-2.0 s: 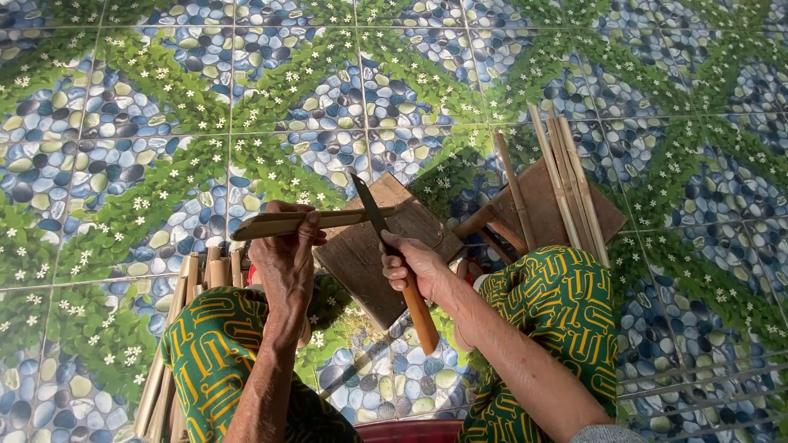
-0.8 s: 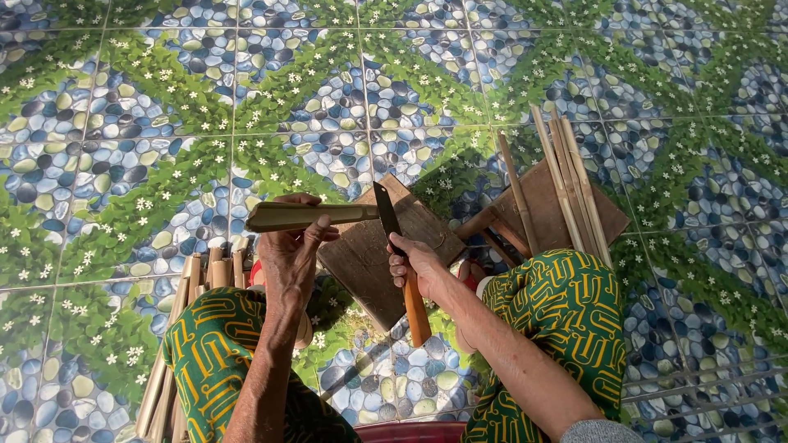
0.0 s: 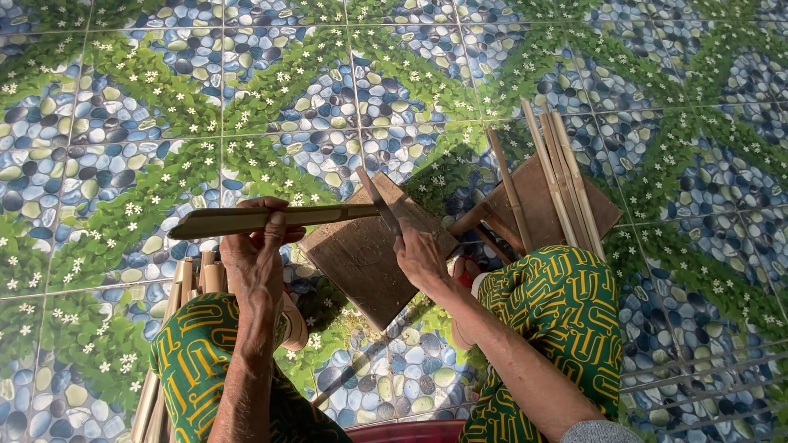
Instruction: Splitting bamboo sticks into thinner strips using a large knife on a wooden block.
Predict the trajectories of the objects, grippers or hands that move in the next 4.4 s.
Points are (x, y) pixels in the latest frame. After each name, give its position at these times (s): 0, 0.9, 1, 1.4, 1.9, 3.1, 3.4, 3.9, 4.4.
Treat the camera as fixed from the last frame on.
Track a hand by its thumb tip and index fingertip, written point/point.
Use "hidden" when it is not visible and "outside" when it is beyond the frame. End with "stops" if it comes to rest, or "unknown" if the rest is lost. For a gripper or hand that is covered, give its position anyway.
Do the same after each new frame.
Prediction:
split bamboo stick: (278, 218) (268, 211) (261, 213) (270, 217) (295, 223) (298, 224) (301, 224) (303, 220) (331, 223)
large knife with orange wooden handle: (401, 241) (448, 205) (456, 202) (418, 237) (408, 260) (408, 269) (396, 268) (400, 253) (382, 253)
left hand: (277, 209)/(279, 206) (204, 209)/(212, 206) (206, 208)/(211, 206) (259, 210)/(247, 203) (275, 212)/(273, 207) (282, 213)/(275, 211) (283, 215)/(274, 211) (310, 212)/(291, 214) (329, 220)/(315, 214)
right hand: (400, 236)/(400, 222) (448, 180)/(447, 200) (441, 187)/(439, 191) (416, 219)/(413, 214) (401, 239)/(402, 245) (400, 244)/(396, 258) (386, 243)/(384, 258) (387, 253)/(390, 243) (384, 265)/(386, 248)

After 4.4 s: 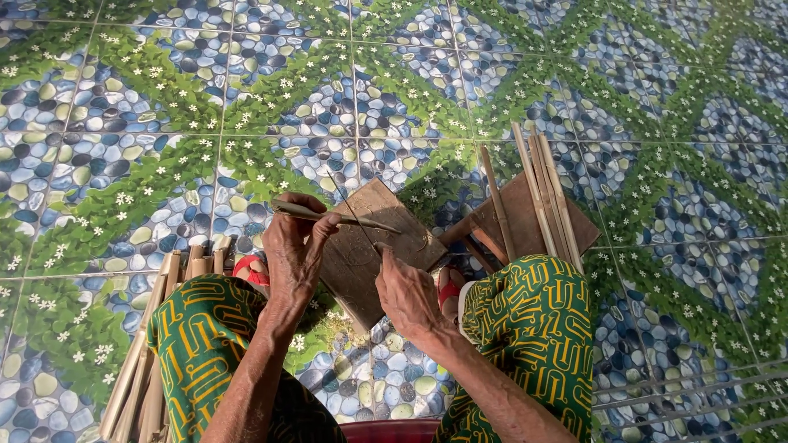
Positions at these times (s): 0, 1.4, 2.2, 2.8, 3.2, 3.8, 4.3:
large knife with orange wooden handle: (378, 253) (390, 253) (393, 258) (395, 254) (388, 252) (386, 253) (394, 254)
right hand: (380, 264)/(382, 249) (392, 264)/(388, 248) (394, 265)/(395, 258) (395, 265)/(396, 258) (389, 259)/(387, 247) (389, 256)/(385, 252) (392, 258)/(391, 256)

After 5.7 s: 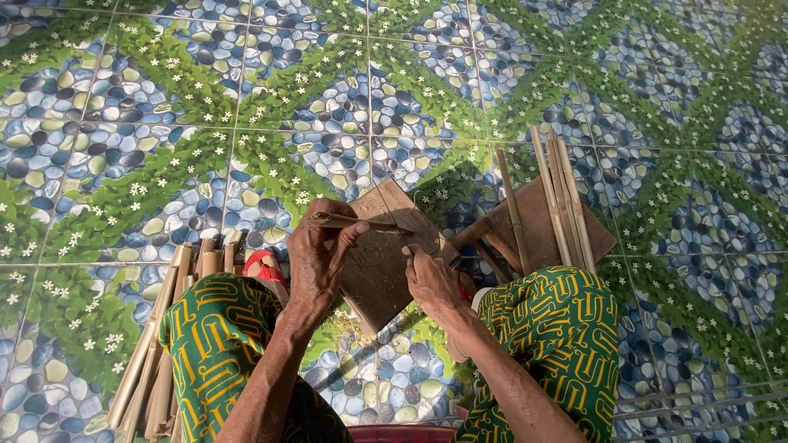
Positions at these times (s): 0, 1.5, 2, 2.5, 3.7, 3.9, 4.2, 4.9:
split bamboo stick: (362, 224) (359, 222) (364, 222) (357, 223) (344, 219) stops
left hand: (362, 222)/(350, 223) (362, 215)/(358, 222) (361, 221)/(365, 220) (359, 227)/(356, 216) (356, 217)/(334, 216) (357, 217)/(336, 216) stops
right hand: (410, 259)/(416, 253) (403, 259)/(396, 244) (402, 259)/(402, 244) (405, 261)/(408, 254) (401, 263)/(393, 255) (398, 261)/(394, 255) (402, 254)/(396, 248) (400, 256)/(393, 244)

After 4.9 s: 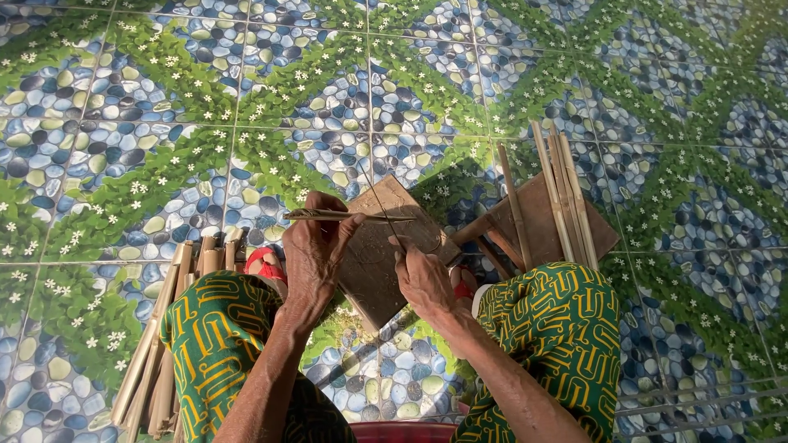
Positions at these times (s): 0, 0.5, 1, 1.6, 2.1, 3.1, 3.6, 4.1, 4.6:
split bamboo stick: (348, 217) (348, 216) (348, 216) (350, 217) (350, 216) (348, 224) (297, 206) (288, 206) (276, 209)
large knife with orange wooden handle: (400, 247) (407, 247) (402, 247) (404, 246) (407, 246) (402, 251) (456, 230) (473, 230) (462, 240)
left hand: (361, 217)/(341, 216) (354, 214)/(338, 214) (354, 216)/(341, 215) (357, 219)/(345, 219) (355, 216)/(343, 215) (358, 214)/(350, 211) (280, 184)/(286, 187) (233, 179)/(248, 184) (203, 182)/(223, 185)
right hand: (401, 254)/(394, 242) (406, 256)/(400, 246) (403, 255)/(395, 243) (407, 254)/(403, 244) (406, 254)/(404, 247) (400, 261)/(393, 252) (447, 222)/(437, 223) (451, 224)/(443, 214) (447, 226)/(432, 219)

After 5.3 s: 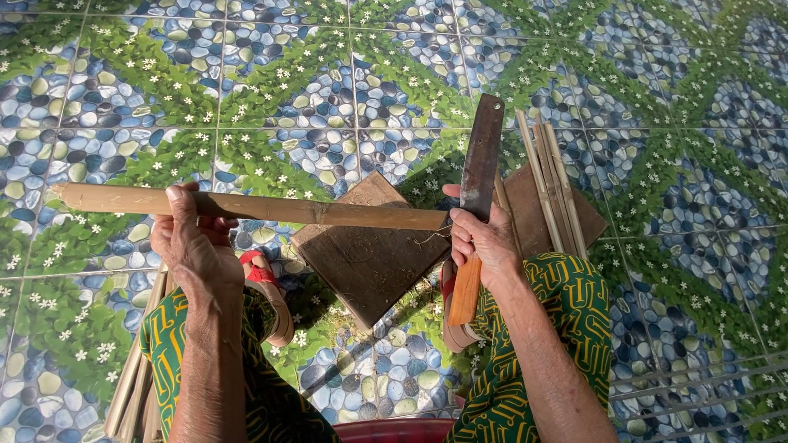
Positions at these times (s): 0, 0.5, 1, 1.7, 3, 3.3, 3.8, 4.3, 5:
split bamboo stick: (252, 207) (251, 206) (255, 207) (261, 208) stops
large knife with orange wooden handle: (474, 212) (479, 208) (467, 214) (462, 214) stops
left hand: (175, 189)/(194, 189) (175, 190)/(196, 191) (178, 189)/(199, 189) (196, 189)/(214, 191) (220, 191)/(236, 195) (220, 192)/(235, 195) (223, 192)/(238, 196) stops
right hand: (450, 213)/(445, 188) (459, 206)/(452, 188) (454, 204)/(441, 193) (442, 209)/(436, 197) stops

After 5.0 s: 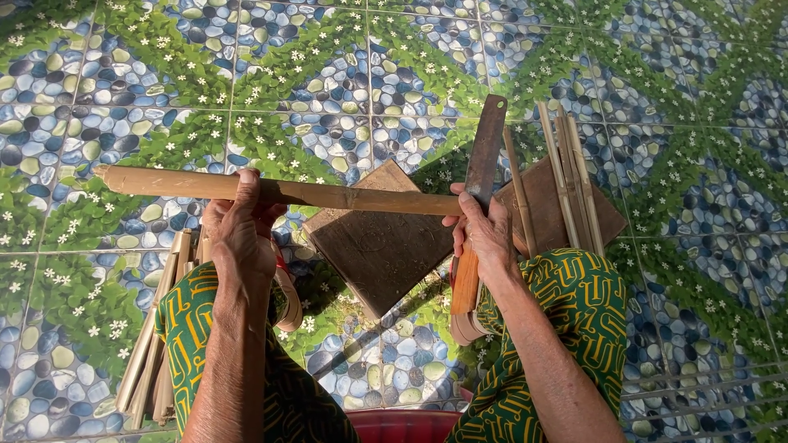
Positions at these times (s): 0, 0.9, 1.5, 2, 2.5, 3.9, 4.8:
split bamboo stick: (281, 192) (274, 181) (268, 180) (254, 182) (250, 178) stops
large knife with orange wooden handle: (477, 206) (472, 211) (469, 214) (455, 222) (441, 232) (425, 238) (418, 243)
left hand: (245, 176)/(253, 183) (255, 169)/(258, 158) (248, 170)/(256, 163) (248, 169)/(252, 165) (263, 167)/(262, 161) (252, 170)/(247, 162) (264, 167)/(262, 159)
right hand: (461, 197)/(453, 188) (463, 197)/(451, 189) (457, 198)/(444, 191) (445, 209)/(440, 199) (432, 217)/(426, 219) (413, 217)/(402, 215) (402, 224)/(393, 225)

